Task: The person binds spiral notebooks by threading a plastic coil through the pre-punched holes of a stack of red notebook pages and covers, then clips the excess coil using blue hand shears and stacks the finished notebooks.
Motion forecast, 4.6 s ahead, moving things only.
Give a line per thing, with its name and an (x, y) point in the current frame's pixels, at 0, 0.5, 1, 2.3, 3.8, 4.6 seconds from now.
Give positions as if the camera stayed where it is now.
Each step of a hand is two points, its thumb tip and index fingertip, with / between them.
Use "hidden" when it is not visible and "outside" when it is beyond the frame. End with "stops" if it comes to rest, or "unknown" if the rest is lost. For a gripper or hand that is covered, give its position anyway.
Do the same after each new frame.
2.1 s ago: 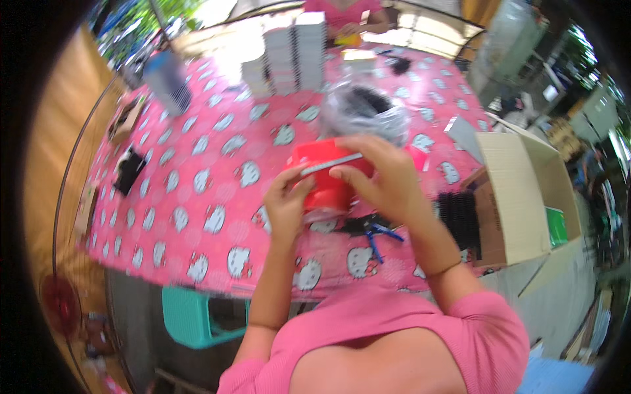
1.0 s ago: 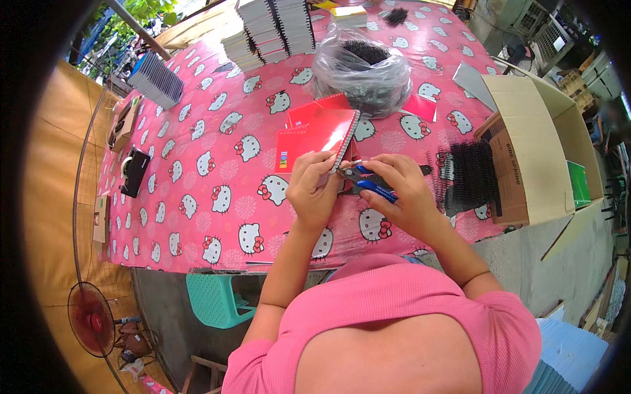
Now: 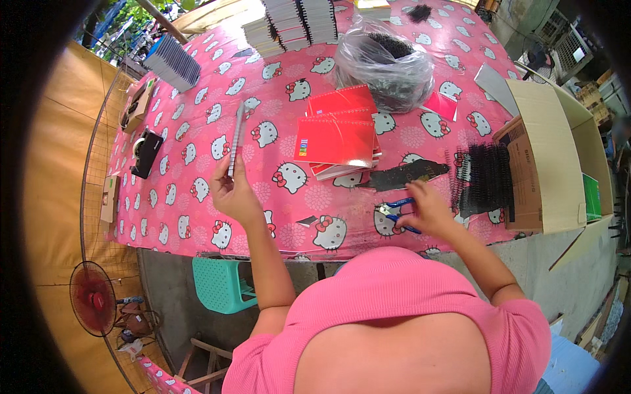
blue hand shears: (394, 211) (402, 197) (389, 128) (392, 117) (404, 198) (404, 198)
red spiral notebook: (237, 140) (328, 135) (333, 143) (331, 163) (268, 189) (268, 189)
red spiral notebook: (333, 142) (333, 142) (333, 142) (333, 142) (333, 142) (342, 122)
left hand: (240, 160)/(230, 160) (324, 171)/(326, 168) (339, 183)/(339, 183) (378, 142)/(364, 114) (265, 140)/(261, 133) (352, 115)/(347, 95)
right hand: (402, 214)/(409, 186) (404, 206)/(408, 190) (387, 138)/(389, 114) (390, 129)/(397, 108) (407, 32)/(415, 27) (454, 150)/(456, 148)

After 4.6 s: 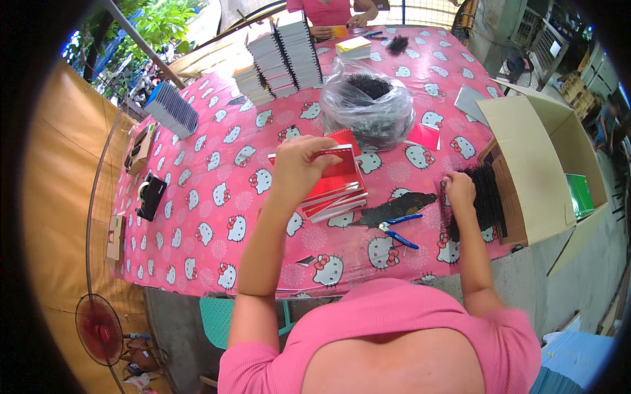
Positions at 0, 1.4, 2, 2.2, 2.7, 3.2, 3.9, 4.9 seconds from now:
blue hand shears: (397, 230) (397, 230) (397, 230) (397, 230) (397, 230) (397, 230) (397, 230) (368, 211)
red spiral notebook: (330, 165) (321, 170) (329, 170) (330, 168) (325, 164) (316, 172) (304, 183) (325, 174)
black plastic coil: (444, 202) (357, 150) (363, 151) (359, 155) (342, 152) (329, 156) (311, 162) (349, 172)
left hand: (338, 159)/(332, 141) (348, 161)/(336, 152) (353, 167)/(343, 158) (356, 162)/(347, 151) (343, 161)/(330, 133) (333, 162)/(315, 127) (308, 172)/(296, 155) (346, 199)/(338, 192)
right hand: (442, 177)/(444, 175) (353, 149)/(361, 139) (377, 141)/(381, 135) (366, 179)/(359, 157) (359, 169)/(361, 153) (341, 174)/(343, 153) (319, 182)/(326, 161) (370, 225)/(370, 195)

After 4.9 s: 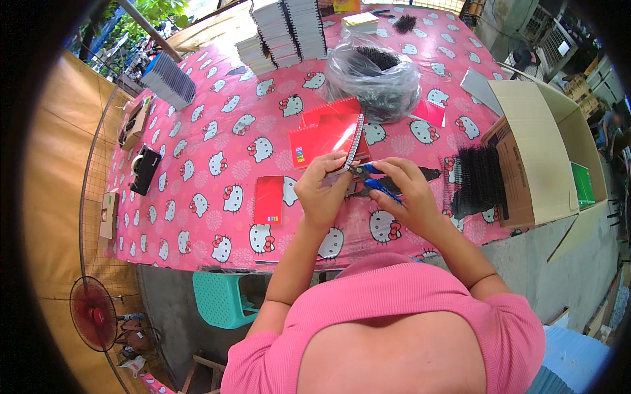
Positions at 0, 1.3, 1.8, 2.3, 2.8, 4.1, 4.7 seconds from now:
blue hand shears: (374, 180) (393, 159) (380, 118) (376, 116) (379, 114) (382, 112) (397, 163)
red spiral notebook: (333, 138) (329, 137) (330, 147) (329, 149) (329, 150) (329, 150) (334, 145)
black plastic coil: (355, 140) (350, 140) (344, 152) (344, 153) (344, 152) (345, 152) (353, 149)
left hand: (351, 167)/(343, 160) (346, 184)/(342, 167) (361, 133)/(361, 113) (366, 133)/(363, 109) (364, 134)/(363, 110) (367, 136)/(359, 106) (376, 96)/(370, 79)
right hand: (375, 195)/(377, 164) (396, 171)/(395, 147) (377, 130)/(380, 107) (374, 128)/(376, 107) (376, 124)/(387, 101) (377, 124)/(393, 105) (389, 170)/(399, 157)

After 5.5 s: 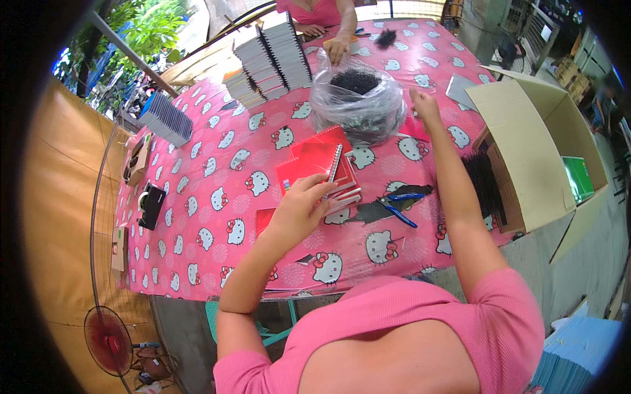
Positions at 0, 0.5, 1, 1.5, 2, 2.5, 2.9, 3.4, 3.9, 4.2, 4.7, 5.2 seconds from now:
red spiral notebook: (317, 165) (238, 229) (274, 239) (293, 238) (278, 236) (267, 233) stops
red spiral notebook: (288, 175) (288, 175) (288, 175) (288, 175) (288, 175) (288, 175) (325, 162) (318, 157) (310, 160) (309, 164) (303, 166) (309, 168)
black plastic coil: (334, 164) (221, 231) (254, 235) (292, 238) hidden hidden hidden hidden hidden hidden hidden hidden
black plastic coil: hidden hidden hidden hidden hidden hidden hidden (357, 137) (351, 147) (353, 146) (353, 142) (345, 149)
left hand: (334, 209)/(339, 179) (218, 249)/(216, 242) (270, 211)/(267, 200) (329, 156)/(323, 147) (305, 240)/(285, 232) (248, 218)/(230, 210) (327, 152)/(323, 137) (334, 162)/(326, 147) (337, 157)/(332, 151) (332, 156)/(327, 145) stops
right hand: (409, 88)/(412, 93) (384, 66)/(386, 68) (418, 117)/(434, 110) (439, 175)/(444, 172) (386, 207)/(387, 200) (452, 118)/(456, 119) (420, 72)/(419, 64) (357, 141)/(356, 136) (351, 146)/(346, 148) (352, 141)/(348, 142) (349, 141)/(349, 136) (344, 152)/(351, 144)

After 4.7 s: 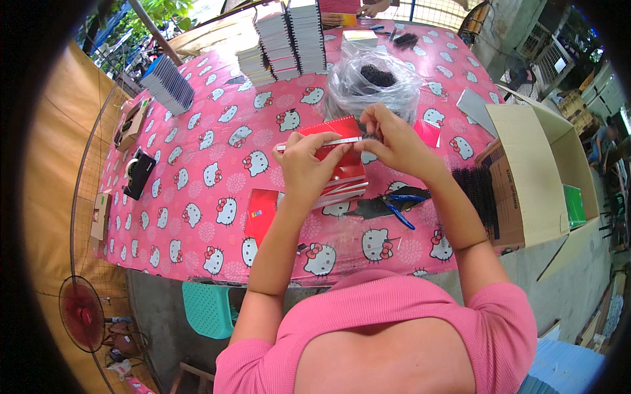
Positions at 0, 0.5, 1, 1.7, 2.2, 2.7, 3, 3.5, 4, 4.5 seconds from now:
blue hand shears: (397, 205) (397, 205) (397, 205) (397, 205) (397, 205) (397, 205) (397, 205) (397, 196) (369, 193) (364, 214)
black plastic coil: (367, 136) (357, 141) (364, 146) (344, 140) (328, 141) (318, 140) (324, 140) (348, 152) (351, 157) (350, 160)
left hand: (343, 148)/(334, 134) (342, 149)/(337, 136) (352, 151)/(345, 131) (348, 145)/(337, 111) (323, 150)/(311, 125) (315, 149)/(305, 132) (317, 150)/(309, 134) (344, 179)/(337, 168) (341, 184)/(338, 172) (335, 194)/(334, 184)
right hand: (363, 134)/(363, 129) (356, 145)/(364, 138) (373, 152)/(372, 140) (365, 166)/(370, 152) (345, 161)/(345, 139) (330, 168)/(331, 142) (341, 168)/(343, 149) (391, 208)/(398, 188) (365, 202)/(370, 181) (362, 200)/(355, 209)

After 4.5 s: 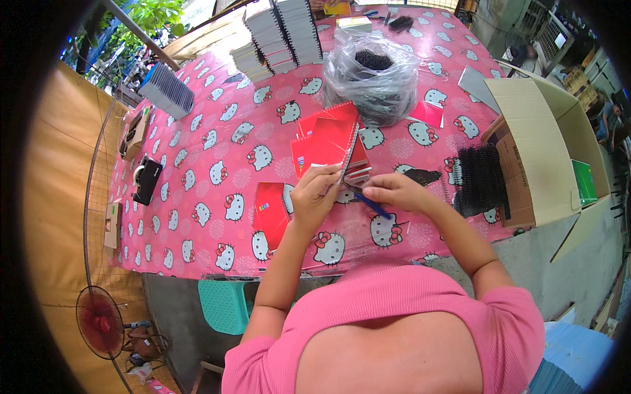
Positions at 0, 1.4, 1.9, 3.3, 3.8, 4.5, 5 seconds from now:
blue hand shears: (368, 199) (384, 124) (385, 144) (391, 178) stops
red spiral notebook: (330, 144) (333, 159) (331, 162) (282, 192) (277, 212) (271, 202) (255, 203)
black plastic coil: (350, 146) (346, 162) (347, 161) hidden hidden hidden hidden
left hand: (338, 180)/(336, 171) (365, 137)/(357, 109) (365, 136)/(357, 108) (299, 195)/(271, 147) (292, 251)/(263, 203) (271, 193)/(256, 174) (300, 159)/(259, 134)
right hand: (366, 185)/(359, 195) (380, 135)/(392, 114) (378, 131)/(383, 147) (302, 196)/(296, 182) (370, 41)/(374, 26) (365, 142)/(376, 128) (348, 144)/(362, 136)

